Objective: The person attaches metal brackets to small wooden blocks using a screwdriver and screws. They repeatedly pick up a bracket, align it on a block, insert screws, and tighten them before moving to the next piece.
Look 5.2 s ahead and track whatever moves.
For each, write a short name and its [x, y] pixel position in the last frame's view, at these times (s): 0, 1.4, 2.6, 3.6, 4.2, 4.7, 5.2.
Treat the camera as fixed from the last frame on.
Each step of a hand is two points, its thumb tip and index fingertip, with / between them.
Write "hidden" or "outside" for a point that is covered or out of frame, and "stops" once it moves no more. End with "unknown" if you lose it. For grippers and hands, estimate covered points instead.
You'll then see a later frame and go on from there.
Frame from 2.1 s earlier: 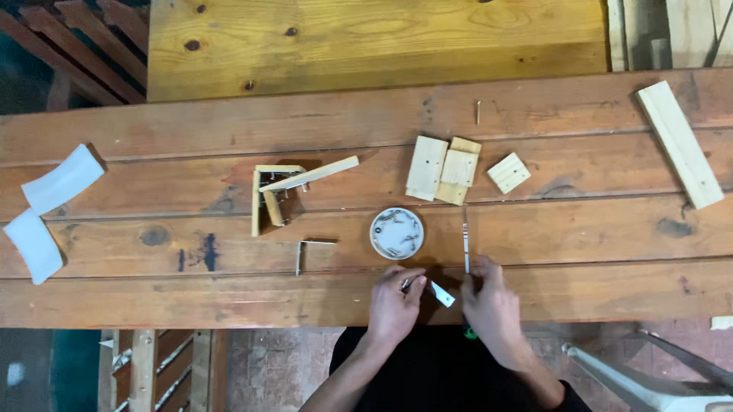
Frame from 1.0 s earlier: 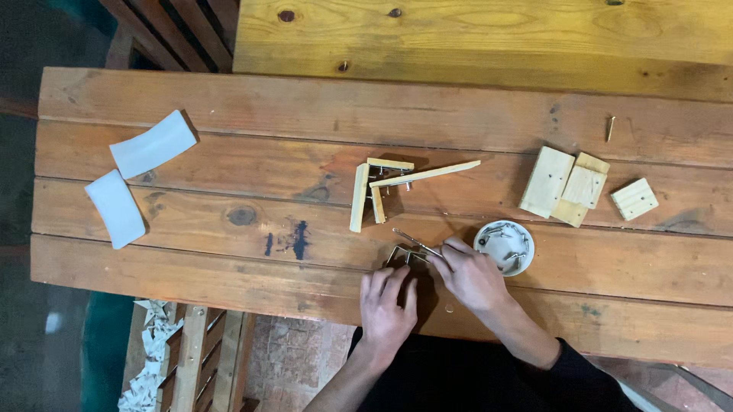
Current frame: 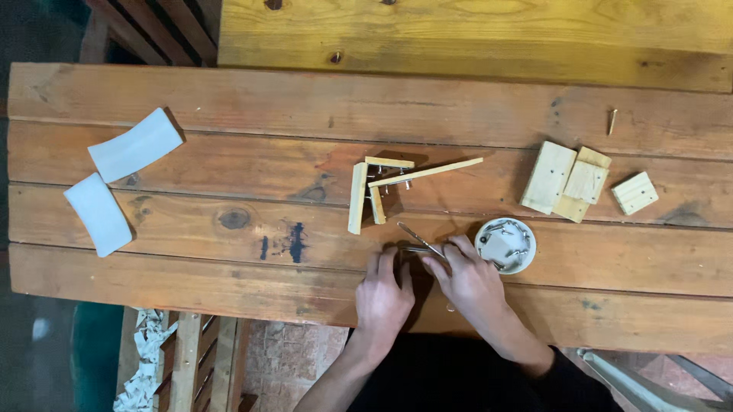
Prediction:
screwdriver with black and green handle: [435, 251] [541, 223] [541, 223] [541, 223] [562, 293] outside outside
metal L-bracket: [410, 250] [401, 236] stops
long wooden plank with holes: [428, 172] [428, 172] [435, 199] [498, 316] [500, 320] [497, 318] [499, 311]
small wooden block with metal bracket: [377, 205] [377, 205] [399, 226] [475, 273] [494, 268] [492, 268] [497, 259]
left hand: [407, 266]/[396, 251] [498, 296]/[471, 233] [401, 248]/[392, 220] [473, 294]/[474, 284] [481, 293]/[483, 290] [483, 290]/[486, 284] [484, 284]/[486, 279]
right hand: [426, 259]/[442, 254] [490, 279]/[503, 231] [438, 212]/[442, 196] [519, 295]/[530, 280] [531, 315]/[526, 310] [619, 410]/[588, 389] outside

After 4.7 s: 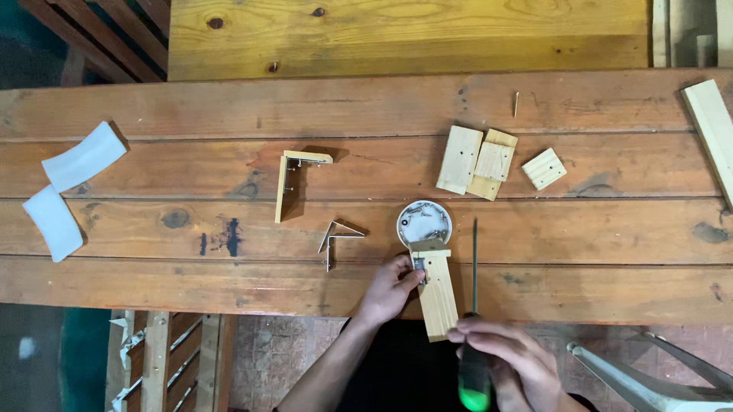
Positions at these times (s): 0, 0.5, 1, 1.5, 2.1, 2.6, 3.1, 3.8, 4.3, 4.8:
screwdriver with black and green handle: [474, 338] [506, 351] [486, 331] [467, 324] [467, 328] [471, 331] [472, 319] [501, 296] [470, 272] [473, 224]
right hand: [494, 354]/[468, 338] [504, 371]/[516, 362] [478, 356]/[488, 330] [454, 340]/[456, 318] [450, 340]/[456, 324] [457, 351]/[461, 327] [466, 330]/[456, 323] [484, 316]/[483, 299] [479, 281]/[460, 277] [425, 273]/[429, 271]

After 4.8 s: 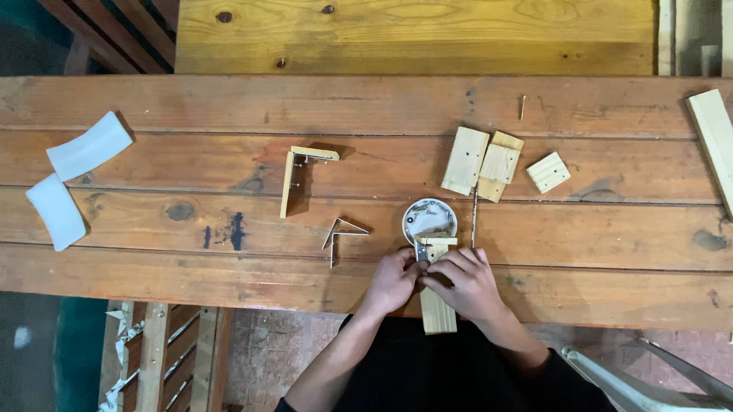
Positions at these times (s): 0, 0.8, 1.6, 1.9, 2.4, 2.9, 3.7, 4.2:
screwdriver with black and green handle: [474, 227] [474, 227] [486, 290] [533, 361] [514, 338] [511, 329] [490, 337] [491, 332]
long wooden plank with holes: [438, 300] [410, 294] [421, 309] [440, 309] [440, 304] [443, 308] [442, 315] [443, 316]
small wooden block with metal bracket: [436, 240] [403, 242] [425, 248] [441, 254] [444, 252] [449, 257] [447, 263] [449, 264]
left hand: [423, 263]/[429, 260] [396, 269]/[399, 263] [415, 279]/[407, 244] [427, 276]/[422, 251] [430, 269]/[427, 245] [432, 272]/[435, 247] [430, 278]/[430, 254] [432, 281]/[433, 256]
right hand: [425, 274]/[429, 271] [437, 244]/[434, 238] [487, 300]/[464, 294] [525, 360]/[549, 364] [500, 353]/[498, 329] [487, 342]/[497, 320] [469, 359]/[489, 325] [468, 346]/[479, 319]

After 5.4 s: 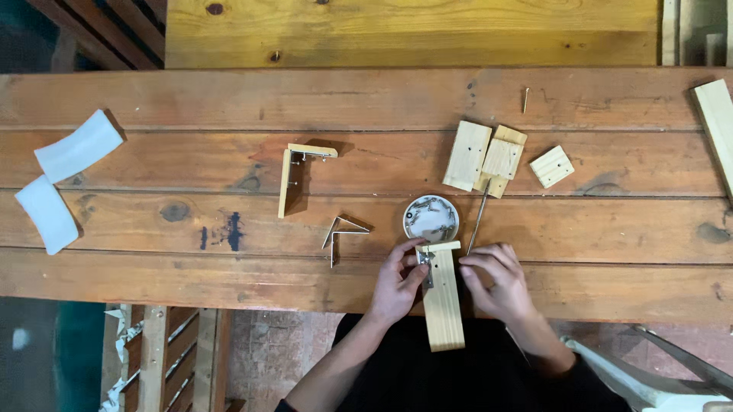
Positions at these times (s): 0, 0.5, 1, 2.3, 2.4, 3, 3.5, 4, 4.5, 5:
screwdriver with black and green handle: [471, 246] [475, 232] [475, 232] [475, 277] [493, 289] [503, 356] [505, 341] [497, 340] [585, 321] [682, 279]
long wooden plank with holes: [442, 301] [448, 314] [421, 287] [415, 304] [419, 302] [441, 318] [440, 340] [438, 291] [495, 260] [525, 266]
small wooden block with metal bracket: [440, 246] [444, 248] [408, 233] [423, 244] [423, 240] [435, 243] [435, 262] [418, 228] [499, 215] [528, 220]
left hand: [429, 265]/[426, 238] [429, 269]/[429, 239] [400, 256]/[392, 231] [407, 252]/[409, 242] [407, 251]/[407, 239] [423, 256]/[425, 249] [425, 277]/[428, 277] [411, 240]/[406, 230] [472, 221]/[481, 206] [506, 223]/[514, 209]
right hand: [466, 268]/[460, 263] [427, 262]/[434, 267] [444, 257]/[445, 253] [482, 291]/[458, 282] [506, 297]/[481, 284] [477, 366]/[480, 341] [474, 349]/[475, 331] [477, 350]/[475, 330] [532, 324]/[535, 312] [569, 307]/[572, 297]

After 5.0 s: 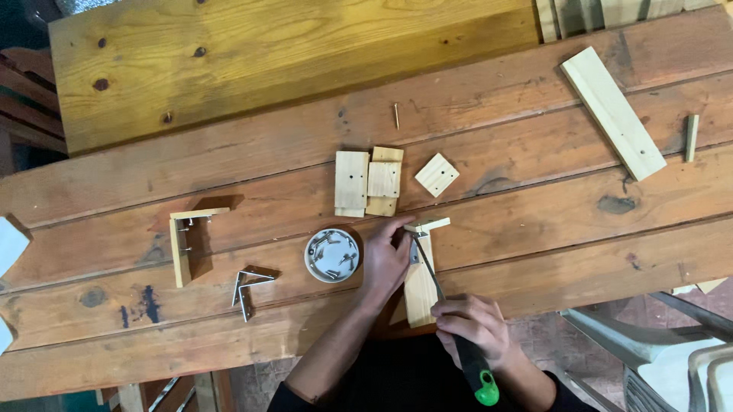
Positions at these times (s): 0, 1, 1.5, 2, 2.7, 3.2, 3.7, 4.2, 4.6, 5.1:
screwdriver with black and green handle: [456, 327] [387, 365] [359, 367] [356, 357] [336, 360] [345, 346] [338, 370] [335, 370] stops
long wooden plank with holes: [420, 282] [386, 276] stops
small wooden block with metal bracket: [429, 225] [357, 279] stops
left hand: [410, 233]/[413, 219] [351, 298]/[355, 295] [352, 296]/[356, 299] [353, 294]/[353, 302] [350, 296]/[354, 300] stops
right hand: [439, 331]/[441, 320] [380, 368]/[375, 354] [355, 374]/[354, 362] [349, 361]/[351, 350] [343, 362]/[340, 348] [345, 353]/[344, 333] [343, 381]/[335, 358] [338, 382]/[339, 355] [332, 384]/[330, 354] [331, 377]/[326, 358]

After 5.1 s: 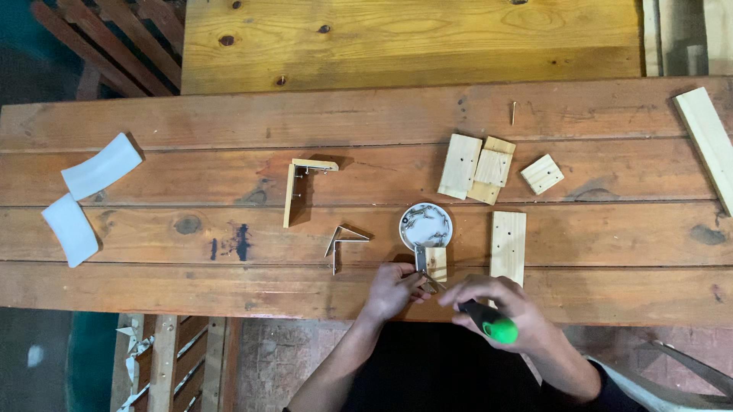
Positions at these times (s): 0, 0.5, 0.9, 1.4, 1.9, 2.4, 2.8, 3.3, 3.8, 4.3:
screwdriver with black and green handle: [472, 308] [486, 278] [472, 256] [494, 246] stops
small wooden block with metal bracket: [434, 263] [434, 262] [437, 261] [429, 258] [428, 258] [428, 257] [426, 256] [427, 251] stops
right hand: [454, 323]/[459, 302] [497, 297]/[470, 278] [454, 273]/[448, 269] [429, 279]/[425, 274] [429, 281]/[421, 272] [431, 275]/[420, 271] [435, 274]/[420, 271] [429, 272]/[420, 267] [435, 265]/[426, 259] [438, 265]/[428, 264]

